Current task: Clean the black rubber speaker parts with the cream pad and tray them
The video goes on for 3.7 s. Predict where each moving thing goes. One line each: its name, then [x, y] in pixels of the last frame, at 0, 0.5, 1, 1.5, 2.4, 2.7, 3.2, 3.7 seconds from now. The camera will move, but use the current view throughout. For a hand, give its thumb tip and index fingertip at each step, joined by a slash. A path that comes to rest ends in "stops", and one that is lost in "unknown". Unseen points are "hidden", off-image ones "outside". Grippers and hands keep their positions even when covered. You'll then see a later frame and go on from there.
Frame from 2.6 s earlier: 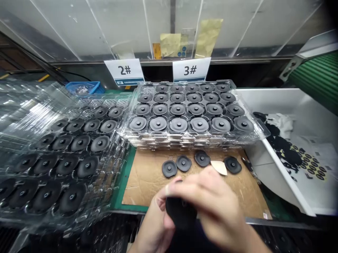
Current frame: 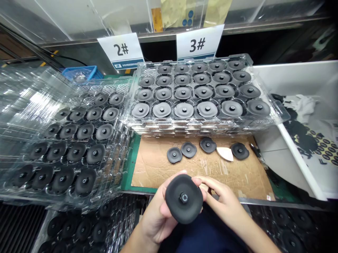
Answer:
black rubber speaker part: [184, 199] [184, 185] [181, 182] [181, 192] [186, 205] [190, 203] [188, 199] [186, 195]
cream cleaning pad: [204, 188] [184, 198] [203, 169] [181, 179] [205, 170] [209, 186] [181, 206] [200, 190]
left hand: [174, 212]/[185, 174] [182, 201]/[186, 173] [175, 187]/[180, 165] [178, 184]/[178, 162] [178, 217]/[189, 178] [180, 215]/[193, 178] unknown
right hand: [197, 190]/[190, 182] [210, 205]/[188, 200] [201, 170]/[194, 166] [203, 186]/[191, 171] [212, 171]/[201, 164] [214, 185]/[206, 178] [199, 219]/[183, 210] [211, 201]/[193, 193]

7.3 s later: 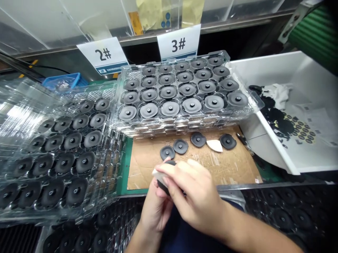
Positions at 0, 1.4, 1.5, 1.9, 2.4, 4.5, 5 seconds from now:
black rubber speaker part: [166, 179] [174, 192] [173, 190] [174, 191] [161, 189] [162, 187] [170, 186]
cream cleaning pad: [160, 176] [169, 179] [179, 159] [199, 177] [190, 197] [159, 165] [162, 165]
left hand: [162, 179]/[165, 161] [166, 194]/[173, 165] [164, 202]/[174, 167] [165, 198]/[174, 169] [142, 198]/[159, 170] [119, 195]/[157, 184] [163, 207]/[116, 177]
right hand: [169, 184]/[158, 175] [184, 183]/[167, 183] [190, 162]/[176, 161] [201, 174]/[193, 170] [194, 195]/[182, 195] [157, 170]/[152, 166] [177, 172]/[174, 169]

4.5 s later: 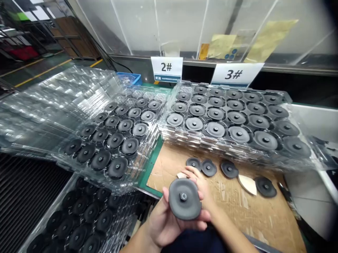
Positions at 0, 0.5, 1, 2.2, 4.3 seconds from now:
black rubber speaker part: [184, 199] [193, 200] [188, 215] [237, 218] [130, 100]
left hand: [165, 188]/[200, 196] [195, 221]/[173, 172] [195, 243]/[177, 171] outside/[239, 177] unknown
right hand: [187, 180]/[182, 174] [212, 192]/[207, 188] [199, 226]/[193, 216] [269, 232]/[272, 229] unknown

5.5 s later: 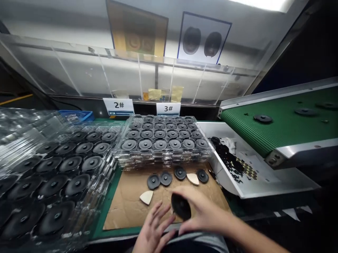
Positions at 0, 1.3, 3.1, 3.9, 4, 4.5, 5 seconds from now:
cream cleaning pad: [147, 197] [148, 193] [163, 180] [151, 192] [154, 194] [159, 199] [168, 198]
black rubber speaker part: [181, 206] [122, 199] hidden [158, 187] [153, 191] [153, 188] [146, 186]
left hand: [154, 230]/[160, 204] [116, 202]/[121, 189] unknown
right hand: [179, 225]/[170, 190] [144, 196]/[139, 189] [173, 181]/[165, 179] [162, 190]/[154, 184] [155, 192]/[146, 190] [169, 194]/[162, 186] [169, 192]/[163, 191]

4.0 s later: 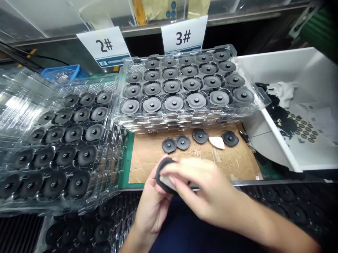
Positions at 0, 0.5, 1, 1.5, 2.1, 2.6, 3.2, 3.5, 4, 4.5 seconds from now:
cream cleaning pad: [169, 181] [176, 188] [187, 174] [180, 169] [175, 185] [172, 187] [184, 154] [162, 161] [176, 166] [193, 167]
black rubber speaker part: [167, 175] [166, 178] [158, 164] [168, 169] [160, 172] [160, 168] [170, 163] [169, 177] [174, 178] [169, 164]
left hand: [167, 179]/[167, 162] [165, 190]/[160, 160] [152, 168]/[150, 154] [164, 173]/[155, 154] [171, 178]/[150, 155] [168, 173]/[151, 152] [162, 168]/[163, 152] [169, 174]/[169, 161] [170, 178]/[171, 157] [158, 168]/[165, 152]
right hand: [170, 187]/[156, 182] [193, 189]/[180, 177] [189, 173]/[181, 170] [191, 180]/[179, 169] [186, 181]/[174, 173] [183, 173]/[171, 168] [190, 160]/[181, 151] [171, 174]/[158, 168] [196, 166]/[179, 165] [194, 172]/[193, 160]

